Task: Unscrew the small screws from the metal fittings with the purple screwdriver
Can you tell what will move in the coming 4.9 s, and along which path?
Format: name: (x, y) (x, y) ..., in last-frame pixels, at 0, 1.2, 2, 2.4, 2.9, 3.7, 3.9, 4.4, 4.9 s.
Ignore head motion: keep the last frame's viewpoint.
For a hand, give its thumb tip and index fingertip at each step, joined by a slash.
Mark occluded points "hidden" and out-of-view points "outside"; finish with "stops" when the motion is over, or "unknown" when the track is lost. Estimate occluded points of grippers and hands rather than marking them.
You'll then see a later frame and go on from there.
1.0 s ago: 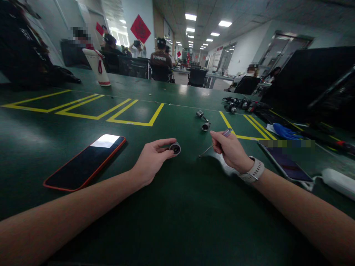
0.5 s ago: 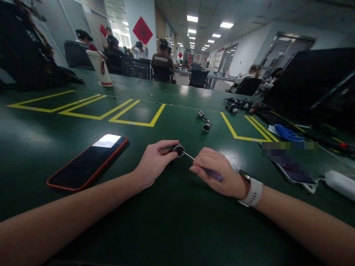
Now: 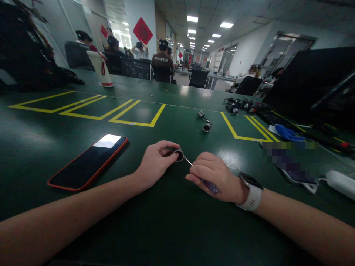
purple screwdriver: (200, 176) (192, 181) (190, 184) (193, 182) (192, 182) (192, 181) (193, 185) (194, 177) (198, 166)
right hand: (187, 180)/(192, 181) (182, 184)/(191, 186) (179, 186)/(188, 188) (181, 185)/(188, 187) (181, 185)/(188, 187) (182, 181)/(188, 185) (181, 188)/(188, 190) (184, 181)/(186, 183) (189, 168)/(184, 170)

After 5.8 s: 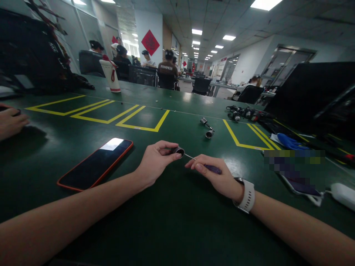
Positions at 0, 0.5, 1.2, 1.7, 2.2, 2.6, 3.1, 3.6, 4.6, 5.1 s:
purple screwdriver: (202, 164) (201, 166) (198, 172) (197, 177) (196, 182) (201, 168) (216, 146) (230, 135) (229, 137) (219, 161)
cylindrical metal fitting: (179, 151) (178, 150) (178, 152) (177, 155) (178, 157) (179, 153) (209, 144) (227, 136) (225, 135) (226, 140)
cylindrical metal fitting: (209, 134) (209, 134) (209, 134) (209, 134) (209, 134) (209, 134) (209, 134) (209, 132) (181, 160) (176, 161)
left hand: (182, 156)/(179, 145) (179, 148)/(178, 143) (182, 156)/(179, 146) (182, 156)/(179, 148) (181, 157)/(180, 150) (182, 153)/(180, 146) (213, 150)/(208, 137) (215, 136)/(206, 123) (187, 163)/(191, 154) (189, 167)/(182, 162)
right hand: (195, 167)/(189, 170) (195, 170)/(190, 174) (191, 177)/(186, 179) (190, 183)/(186, 186) (188, 187)/(185, 188) (193, 174)/(190, 173) (212, 151)/(209, 149) (227, 140)/(225, 137) (226, 142)/(223, 138) (218, 150)/(212, 166)

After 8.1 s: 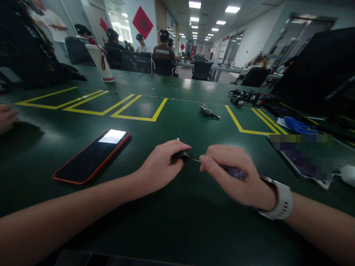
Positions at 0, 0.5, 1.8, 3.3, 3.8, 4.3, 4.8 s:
purple screwdriver: (218, 167) (212, 168) (204, 153) (203, 147) (203, 153) (208, 154) (208, 151)
cylindrical metal fitting: (183, 156) (182, 153) (176, 145) (175, 144) (174, 141) (176, 143) (179, 147)
left hand: (181, 159)/(193, 150) (182, 158)/(192, 146) (180, 146)/(180, 134) (180, 145)/(180, 132) (179, 144)/(178, 132) (184, 149)/(182, 134) (185, 154)/(186, 138)
right hand: (200, 160)/(204, 178) (197, 165)/(208, 181) (198, 153)/(191, 159) (202, 144)/(195, 147) (197, 156)/(190, 157) (201, 152)/(195, 160) (200, 149)/(193, 156)

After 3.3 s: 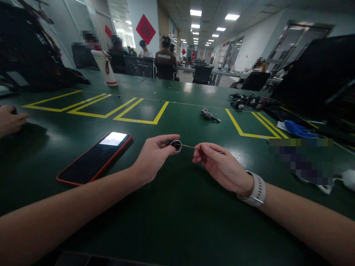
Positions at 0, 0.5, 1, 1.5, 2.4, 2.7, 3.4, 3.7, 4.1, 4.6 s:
purple screwdriver: (204, 150) (204, 156) (208, 157) (208, 154) (209, 152) (208, 157) (209, 156) (208, 152) (209, 144) (209, 139)
cylindrical metal fitting: (176, 146) (175, 144) (178, 146) (180, 150) (181, 151) (181, 152) (181, 151) (181, 152) (178, 144) (190, 147)
left hand: (181, 147)/(181, 135) (180, 146)/(180, 135) (185, 151)/(183, 137) (185, 156)/(187, 141) (186, 158)/(188, 142) (184, 158)/(188, 143) (184, 158)/(188, 142) (184, 159)/(188, 142) (181, 150)/(183, 136) (193, 154)/(191, 136)
right hand: (202, 147)/(196, 149) (197, 158)/(190, 160) (202, 155)/(195, 162) (200, 152)/(194, 158) (203, 145)/(197, 152) (199, 154)/(194, 163) (200, 152)/(195, 162) (203, 145)/(198, 154) (213, 135)/(212, 145) (203, 144)/(198, 140)

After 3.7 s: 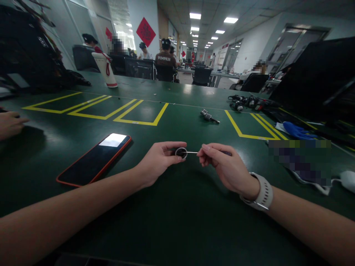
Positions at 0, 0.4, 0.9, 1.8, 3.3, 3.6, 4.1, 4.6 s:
purple screwdriver: (208, 154) (209, 146) (209, 140) (239, 120) (217, 122) (219, 128) (205, 143) (204, 147)
cylindrical metal fitting: (208, 117) (208, 117) (208, 117) (208, 117) (210, 115) (210, 121) (188, 131) (192, 135)
cylindrical metal fitting: (181, 154) (178, 146) (190, 148) hidden (252, 123) stops
left hand: (184, 160)/(188, 144) (181, 152)/(183, 138) (193, 155)/(191, 138) (202, 144)/(199, 133) (199, 144)/(199, 136) (199, 143)/(197, 132) (195, 138)/(186, 127) (193, 133)/(192, 131)
right hand: (203, 147)/(198, 156) (213, 136)/(211, 146) (203, 145)/(198, 141) (241, 124)/(237, 119) (213, 122)/(214, 118) (214, 132)/(215, 130) (197, 149)/(201, 146) (195, 153)/(200, 151)

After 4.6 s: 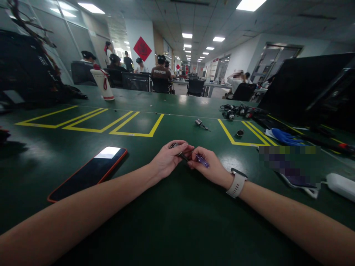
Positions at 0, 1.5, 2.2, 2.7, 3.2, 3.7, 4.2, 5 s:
purple screwdriver: (197, 157) (208, 160) (207, 160) (207, 160) (207, 162) (207, 159) (207, 159) (204, 166)
cylindrical metal fitting: (180, 152) (184, 158) stops
left hand: (187, 145)/(186, 143) (193, 161)/(186, 162) stops
right hand: (189, 164)/(194, 161) (201, 149)/(200, 165) (203, 150)/(200, 167) (202, 149)/(200, 165) (201, 152)/(199, 169) (205, 147)/(202, 163) (203, 148)/(202, 163) (198, 160)/(196, 174)

